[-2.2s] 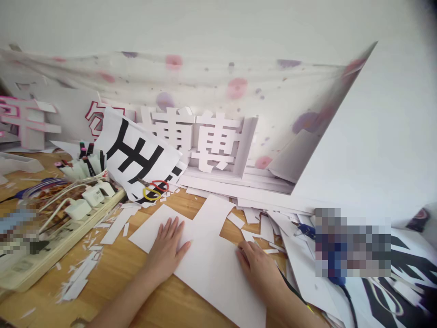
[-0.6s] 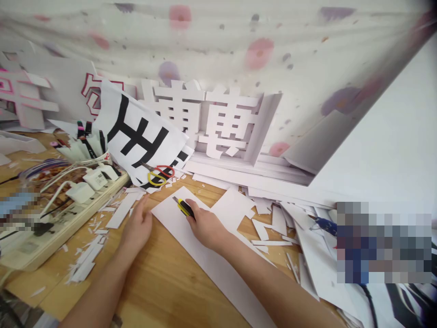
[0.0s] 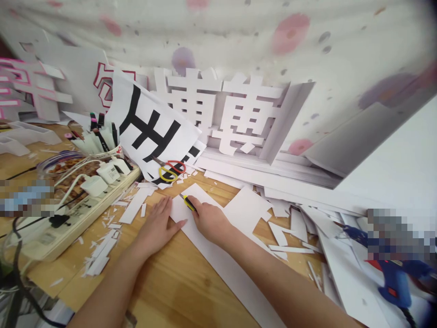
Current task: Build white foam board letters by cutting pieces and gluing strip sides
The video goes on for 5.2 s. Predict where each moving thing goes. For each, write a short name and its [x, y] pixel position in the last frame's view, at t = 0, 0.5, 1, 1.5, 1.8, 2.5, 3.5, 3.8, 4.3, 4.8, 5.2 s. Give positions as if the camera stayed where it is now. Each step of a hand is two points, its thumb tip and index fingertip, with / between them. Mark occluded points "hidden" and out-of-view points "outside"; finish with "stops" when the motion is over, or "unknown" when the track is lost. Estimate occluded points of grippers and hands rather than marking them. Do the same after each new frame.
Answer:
black and yellow utility knife: [191, 206] [186, 204] [183, 199] [184, 202] [187, 206] [194, 211] [207, 223] [211, 227] [220, 236] [224, 239] [228, 243]
T-shaped white foam board: [227, 246] [228, 248] [228, 255] [226, 255] [227, 255] hidden [219, 249] [218, 246] [220, 247] stops
right hand: [196, 211]/[190, 197] [193, 211]/[187, 198] [192, 214]/[185, 195] [196, 214]/[187, 197] [201, 216]/[190, 199] [209, 222]/[195, 203] [230, 240]/[208, 215] [236, 246]/[212, 221] [246, 254]/[220, 227] [249, 260]/[223, 234] [249, 260]/[227, 235]

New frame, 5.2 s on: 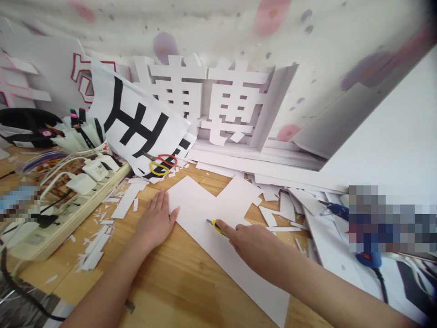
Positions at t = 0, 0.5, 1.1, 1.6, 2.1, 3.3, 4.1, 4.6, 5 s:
black and yellow utility knife: [218, 228] [222, 230] [220, 229] [220, 230] [225, 234] [241, 248] [253, 260] [263, 270] [270, 277]
T-shaped white foam board: [214, 235] [215, 235] [218, 216] [218, 220] [218, 225] hidden [218, 225] stops
left hand: [177, 208]/[167, 194] [177, 208]/[165, 194] [182, 197]/[177, 186] unknown
right hand: [239, 242]/[218, 221] [245, 245]/[223, 225] [243, 246]/[221, 222] [246, 248]/[221, 222] [253, 253]/[225, 227] [271, 270]/[242, 240] [305, 297]/[256, 253] [329, 320]/[269, 264] outside/[277, 274]

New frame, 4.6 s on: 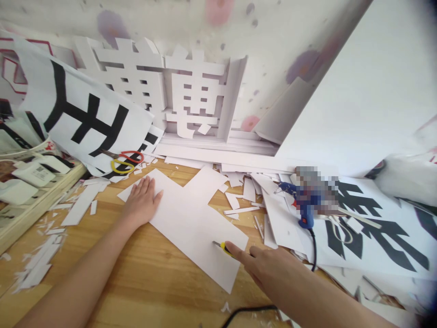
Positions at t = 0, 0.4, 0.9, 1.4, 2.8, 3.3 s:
black and yellow utility knife: [227, 250] [233, 254] [246, 264] [257, 274] [266, 227] [266, 227]
right hand: [272, 276]/[227, 243] [280, 283]/[234, 249] [300, 291]/[248, 260] [313, 309]/[265, 272] [369, 174]/[358, 162] [325, 182]/[321, 173]

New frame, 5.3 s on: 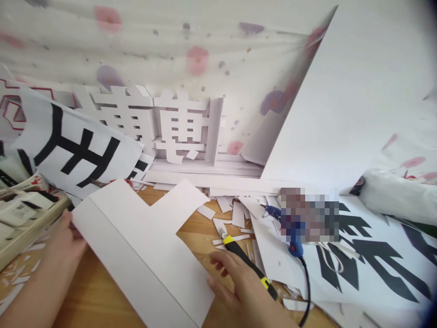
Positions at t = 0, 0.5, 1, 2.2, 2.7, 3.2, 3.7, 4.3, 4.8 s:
T-shaped white foam board: hidden [182, 233] [187, 231] [189, 224] [188, 227] [182, 232] [183, 229] [179, 227] [188, 220]
right hand: [215, 275]/[210, 264] [194, 245]/[192, 246] [191, 250]/[183, 253] [199, 241]/[201, 247] [192, 246]/[192, 252] [186, 250]/[179, 255] [172, 270]/[188, 240] [173, 281]/[185, 240] [178, 264]/[191, 235]

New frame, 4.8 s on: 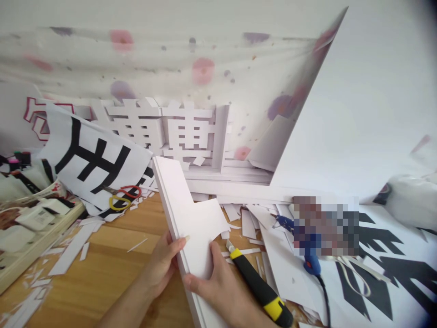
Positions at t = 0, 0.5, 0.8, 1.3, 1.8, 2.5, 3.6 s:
T-shaped white foam board: [195, 230] [189, 232] [187, 231] [192, 231] [187, 229] [204, 189] [196, 196]
left hand: [190, 236]/[193, 228] [187, 239]/[193, 232] [187, 240]/[194, 234] [176, 222]/[168, 215] [171, 219]/[167, 216] [158, 214]/[166, 216] [175, 229]/[182, 228]
right hand: [184, 277]/[198, 245] [183, 287]/[191, 250] [184, 288]/[190, 250] [192, 258]/[200, 243] [193, 255]/[197, 231] [205, 221]/[203, 203] [237, 245]/[236, 243]

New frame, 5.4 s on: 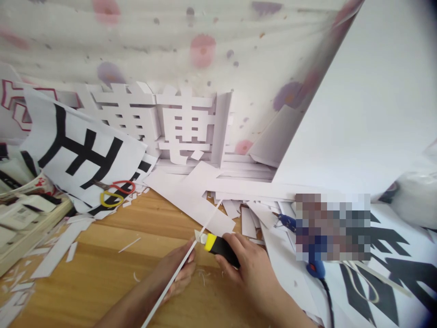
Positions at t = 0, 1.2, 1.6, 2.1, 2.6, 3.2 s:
black and yellow utility knife: [224, 250] [221, 259] [224, 253] [227, 250] [229, 246] [233, 243]
left hand: [192, 240]/[191, 258] [183, 251]/[181, 272] [183, 255]/[182, 274] [184, 257]/[181, 274] [180, 252]/[181, 272] [180, 253]/[181, 275]
right hand: [220, 254]/[220, 244] [214, 264]/[217, 252] [218, 259]/[220, 250] [221, 254]/[225, 247] [225, 249]/[227, 243] [227, 243]/[229, 238]

